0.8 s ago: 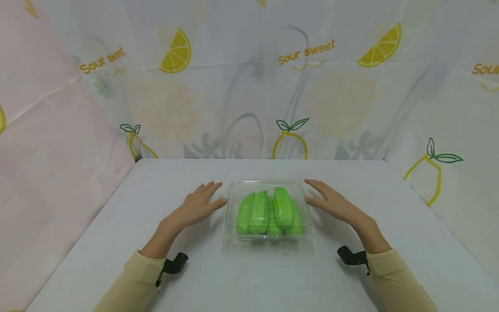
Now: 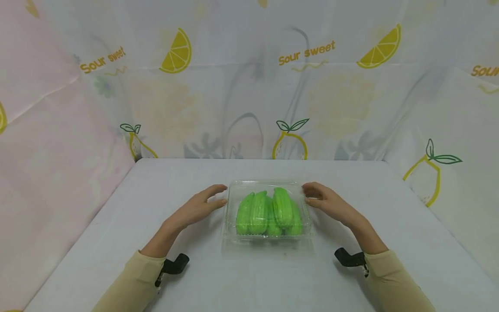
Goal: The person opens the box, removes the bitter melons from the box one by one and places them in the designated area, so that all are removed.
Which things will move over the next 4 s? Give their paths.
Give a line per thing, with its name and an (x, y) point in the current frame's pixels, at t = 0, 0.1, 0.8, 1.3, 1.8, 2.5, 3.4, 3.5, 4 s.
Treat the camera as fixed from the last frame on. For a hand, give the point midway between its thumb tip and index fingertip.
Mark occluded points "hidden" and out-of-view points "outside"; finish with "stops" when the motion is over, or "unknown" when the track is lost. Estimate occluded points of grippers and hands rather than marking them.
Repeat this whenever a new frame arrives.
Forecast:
clear plastic clamshell box: (267, 211) (267, 211) (267, 211) (266, 211) (266, 206) (265, 205) stops
left hand: (222, 194) (222, 194) (222, 196) (221, 196) (222, 197) (222, 204) stops
right hand: (300, 193) (300, 194) (299, 196) (298, 198) (299, 197) (298, 204) stops

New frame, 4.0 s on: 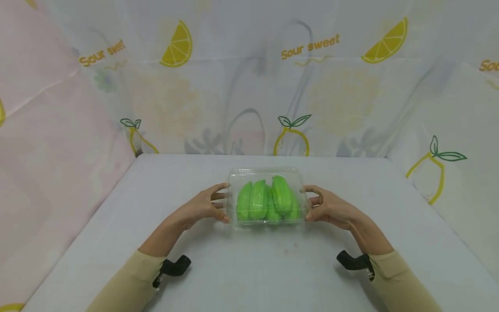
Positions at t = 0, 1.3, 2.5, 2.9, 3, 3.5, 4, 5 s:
right hand: (300, 203) (300, 206) (298, 211) (299, 213) stops

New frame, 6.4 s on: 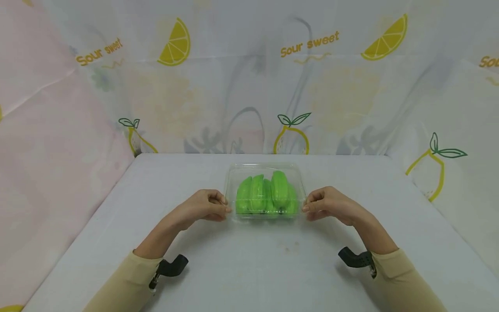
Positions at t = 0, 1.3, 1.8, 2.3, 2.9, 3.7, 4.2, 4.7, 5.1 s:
green bitter melon: (279, 190) (279, 190) (280, 190) (279, 191) (281, 193) (282, 197) (282, 199) stops
left hand: (224, 210) (223, 210) (224, 210) (220, 200) (218, 195) (223, 193) (224, 196) stops
right hand: (302, 211) (300, 199) (303, 199) (304, 197) (306, 198) (308, 196) (309, 193) (311, 185) (311, 179)

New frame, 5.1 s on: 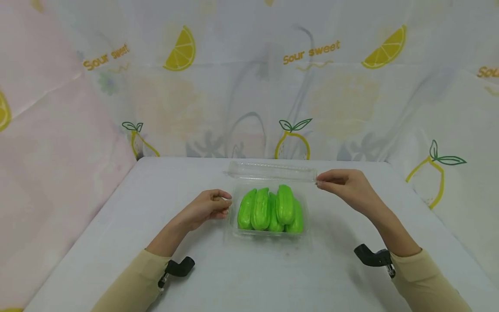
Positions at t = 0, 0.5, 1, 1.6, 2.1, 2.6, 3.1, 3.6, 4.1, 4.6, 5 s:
right hand: (313, 183) (312, 172) (307, 171) (304, 170) (301, 171) (300, 172) (298, 174) (297, 176) stops

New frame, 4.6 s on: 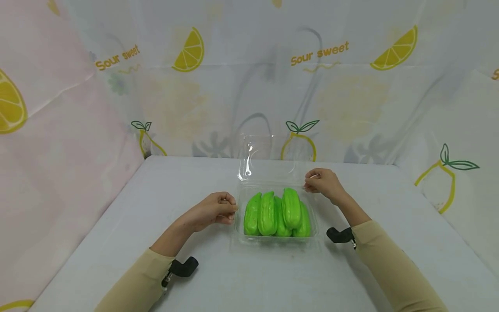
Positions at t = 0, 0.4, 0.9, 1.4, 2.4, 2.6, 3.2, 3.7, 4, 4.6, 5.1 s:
right hand: (302, 180) (302, 180) (301, 180) (301, 182) (306, 177) (306, 175) (300, 184) (289, 199) (285, 205) (284, 208) (287, 208)

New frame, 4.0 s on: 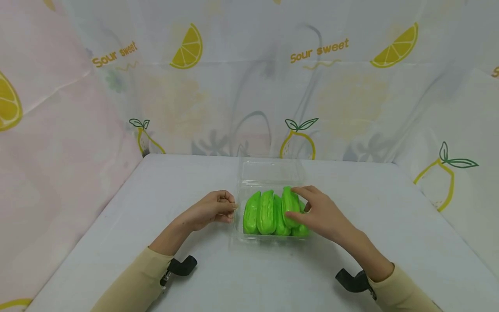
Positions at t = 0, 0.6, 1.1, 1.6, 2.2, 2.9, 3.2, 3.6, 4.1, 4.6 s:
green bitter melon: (291, 207) (291, 206) (290, 205) (294, 200) (302, 190) (313, 183) (316, 183) (320, 185) (320, 190) (317, 193)
right hand: (284, 203) (284, 206) (286, 207) (291, 202) (300, 192) (312, 185) (315, 184) (318, 186) (319, 190) (318, 192)

